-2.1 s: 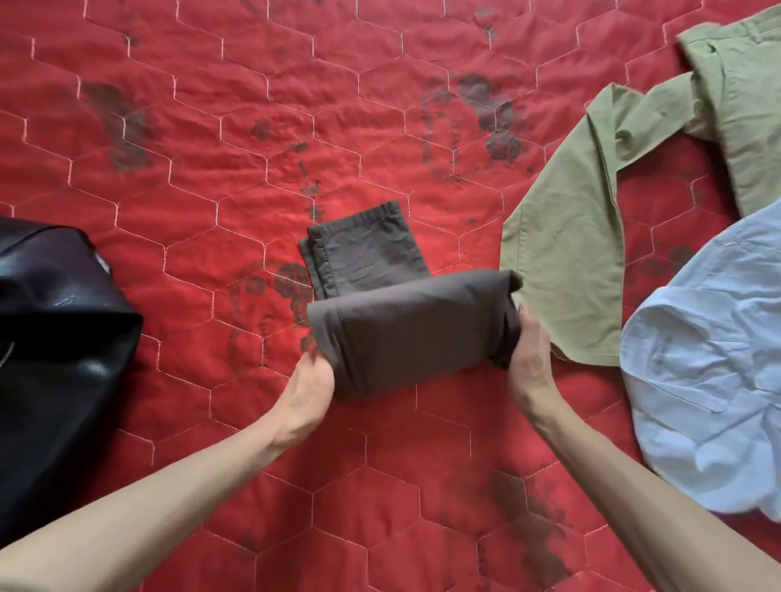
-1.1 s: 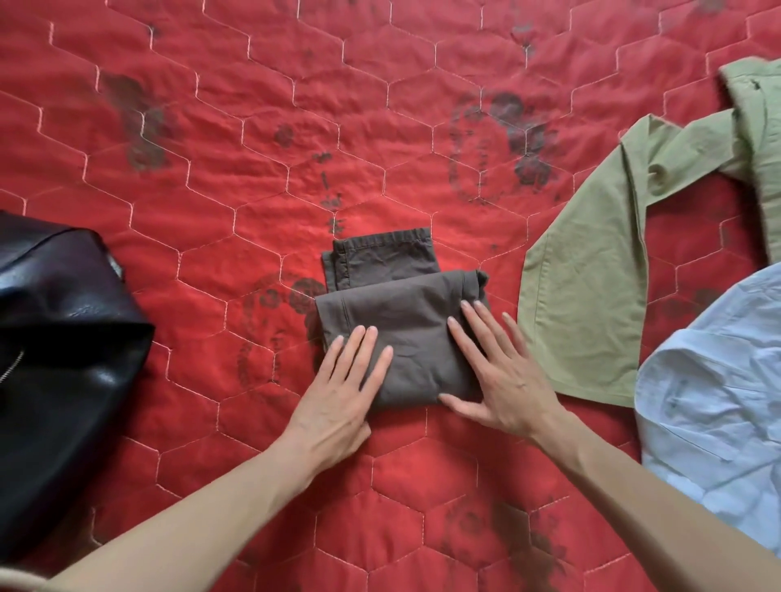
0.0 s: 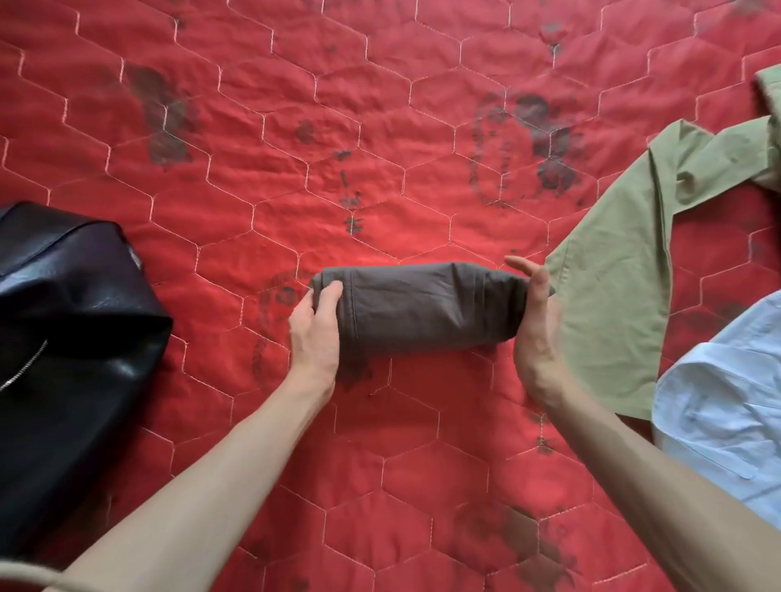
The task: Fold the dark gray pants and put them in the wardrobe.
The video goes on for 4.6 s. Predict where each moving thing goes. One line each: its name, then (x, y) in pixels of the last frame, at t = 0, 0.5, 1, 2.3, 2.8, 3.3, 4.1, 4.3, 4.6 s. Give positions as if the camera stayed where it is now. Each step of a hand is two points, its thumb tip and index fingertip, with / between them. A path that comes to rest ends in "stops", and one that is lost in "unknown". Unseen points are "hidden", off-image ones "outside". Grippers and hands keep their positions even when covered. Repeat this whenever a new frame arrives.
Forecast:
dark gray pants: (421, 308) (392, 269) (393, 288) hidden hidden hidden hidden hidden hidden
left hand: (338, 283)/(352, 286) (349, 270)/(322, 284) (373, 294)/(351, 279) unknown
right hand: (540, 268)/(502, 263) (466, 235)/(480, 218) (462, 230)/(458, 258) unknown

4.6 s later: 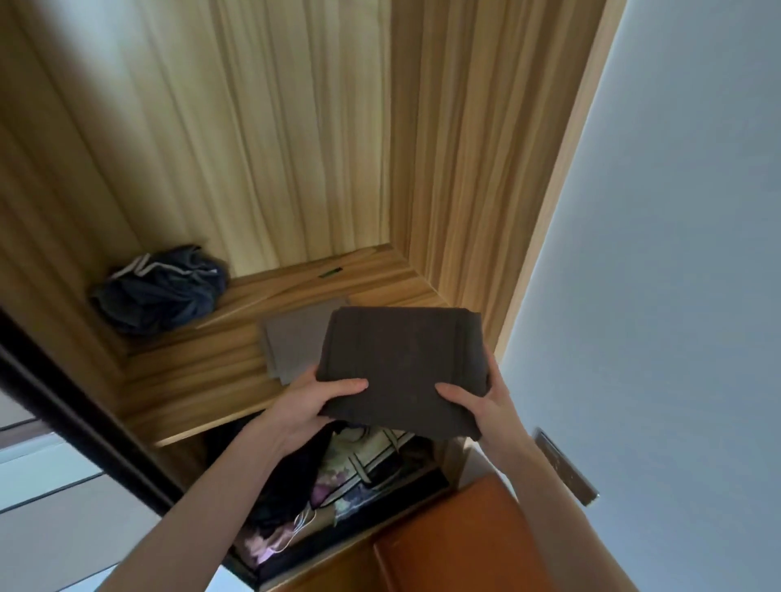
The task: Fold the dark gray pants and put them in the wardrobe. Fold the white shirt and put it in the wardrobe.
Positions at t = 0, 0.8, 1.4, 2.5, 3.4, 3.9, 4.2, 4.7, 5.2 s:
dark gray pants: (403, 369) (302, 312) (308, 329) (311, 334) (311, 334) hidden hidden hidden hidden
left hand: (372, 384)/(364, 360) (276, 315)/(256, 311) (291, 338)/(264, 330) (280, 346)/(270, 324) unknown
right hand: (436, 390)/(462, 339) (332, 293)/(343, 283) (342, 307)/(355, 301) (326, 325)/(335, 303) outside unknown

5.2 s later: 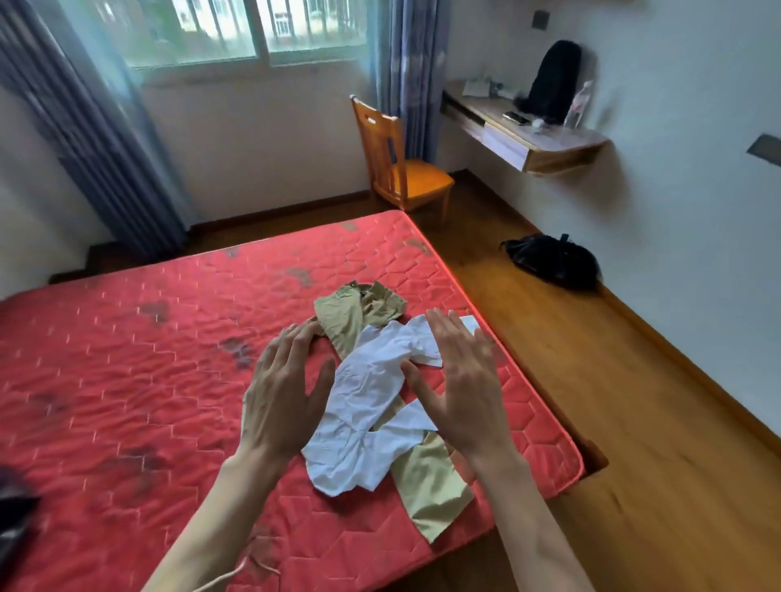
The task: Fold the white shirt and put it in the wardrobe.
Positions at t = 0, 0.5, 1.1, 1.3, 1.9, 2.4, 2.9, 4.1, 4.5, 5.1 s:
white shirt: (366, 397) (366, 397) (366, 397) (366, 397) (345, 393) (312, 359) (271, 273) outside outside outside
left hand: (327, 359)/(312, 325) (314, 359)/(304, 343) (300, 416)/(292, 411) (303, 434)/(296, 433) (305, 443)/(303, 448) (279, 377)/(278, 377) (220, 255)/(207, 273) outside outside outside
right hand: (405, 360)/(432, 314) (356, 354)/(368, 322) (326, 396)/(322, 380) (328, 408)/(322, 395) (329, 404)/(322, 403) (341, 351)/(324, 346) (301, 237)/(301, 236) (109, 191)/(116, 182) (64, 145)/(89, 141) (97, 293)/(129, 302)

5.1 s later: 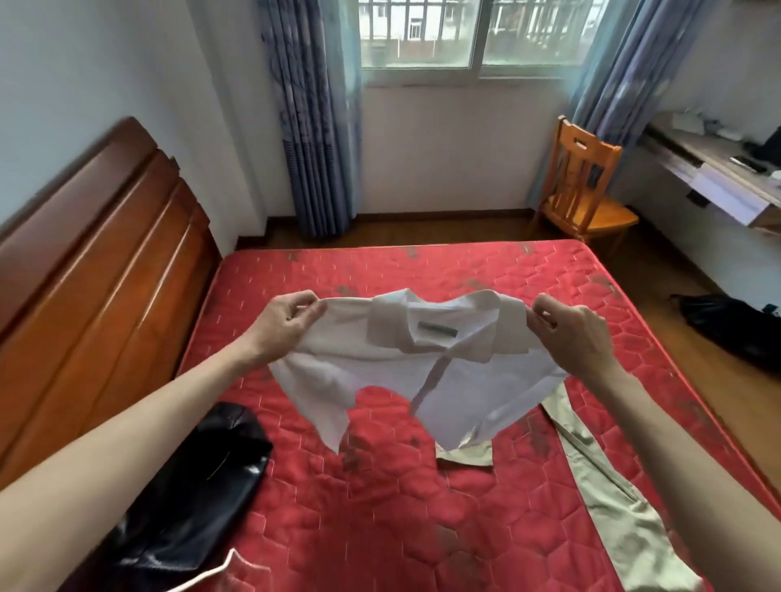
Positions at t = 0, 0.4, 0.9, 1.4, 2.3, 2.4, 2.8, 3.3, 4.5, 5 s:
white shirt: (421, 366) (421, 452) (405, 432) (403, 437) (402, 425) (402, 425) (402, 425) (402, 425) (424, 414) (436, 401)
left hand: (327, 304)/(317, 324) (328, 378)/(313, 398) (345, 358)/(338, 365) (354, 368)/(350, 372) (396, 367)/(383, 348) (395, 366)/(382, 347) (418, 420)/(420, 401) (428, 437)/(428, 414) (460, 378)/(466, 371) (473, 359)/(460, 359)
right hand: (524, 310)/(542, 324) (529, 375)/(542, 401) (456, 356)/(462, 358) (446, 365)/(447, 362) (406, 365)/(413, 348) (406, 362)/(412, 347) (461, 416)/(466, 399) (476, 438)/(489, 423) (556, 412)/(569, 414) (577, 380)/(587, 388)

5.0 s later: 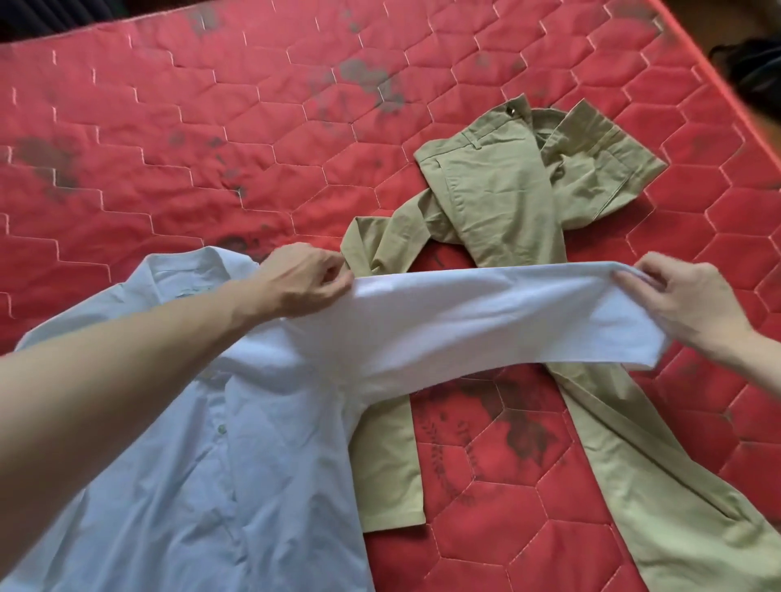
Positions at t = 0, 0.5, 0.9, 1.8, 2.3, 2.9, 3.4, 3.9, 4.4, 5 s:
white shirt: (232, 452) (238, 441) (232, 422) (218, 494) (166, 523) (182, 491) (187, 477) (163, 482) (153, 504) outside
left hand: (350, 276)/(316, 283) (321, 275)/(316, 277) (332, 278)/(326, 276) (446, 363)/(423, 337) (183, 389)/(207, 390) outside/(20, 413) outside/(15, 442) outside outside outside
right hand: (616, 277)/(645, 295) (632, 294)/(635, 287) (692, 282)/(690, 286) (517, 294)/(520, 293) (175, 460)/(173, 402) (329, 373)/(353, 339) (296, 360)/(315, 316) (126, 408)/(117, 371) (51, 417)/(28, 384) (56, 425)/(56, 382)

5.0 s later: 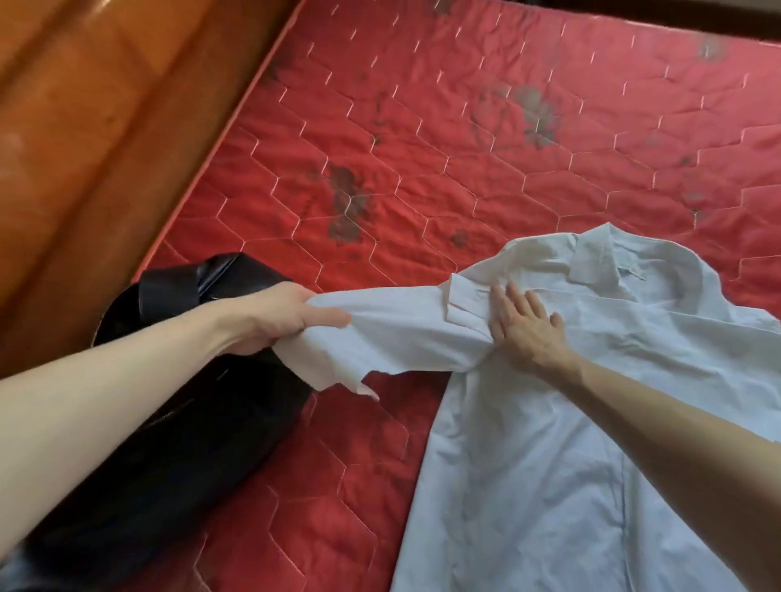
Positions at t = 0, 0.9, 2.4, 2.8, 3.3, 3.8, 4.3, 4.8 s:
white shirt: (598, 427) (594, 381) (635, 398) (612, 411) (614, 409) (606, 411) (593, 411) (591, 412)
left hand: (354, 324)/(346, 333) (256, 237)/(198, 214) (518, 240)/(491, 270) (504, 248)/(480, 259) (507, 286)/(491, 275) (497, 335)/(498, 315) (461, 248)/(466, 249) (472, 274)/(460, 287)
right hand: (494, 319)/(497, 285) (468, 342)/(474, 299) (708, 281)/(719, 272) (740, 362)/(736, 366) (756, 374)/(750, 396) (616, 358)/(611, 334) (485, 382)/(482, 338) (648, 353)/(665, 329)

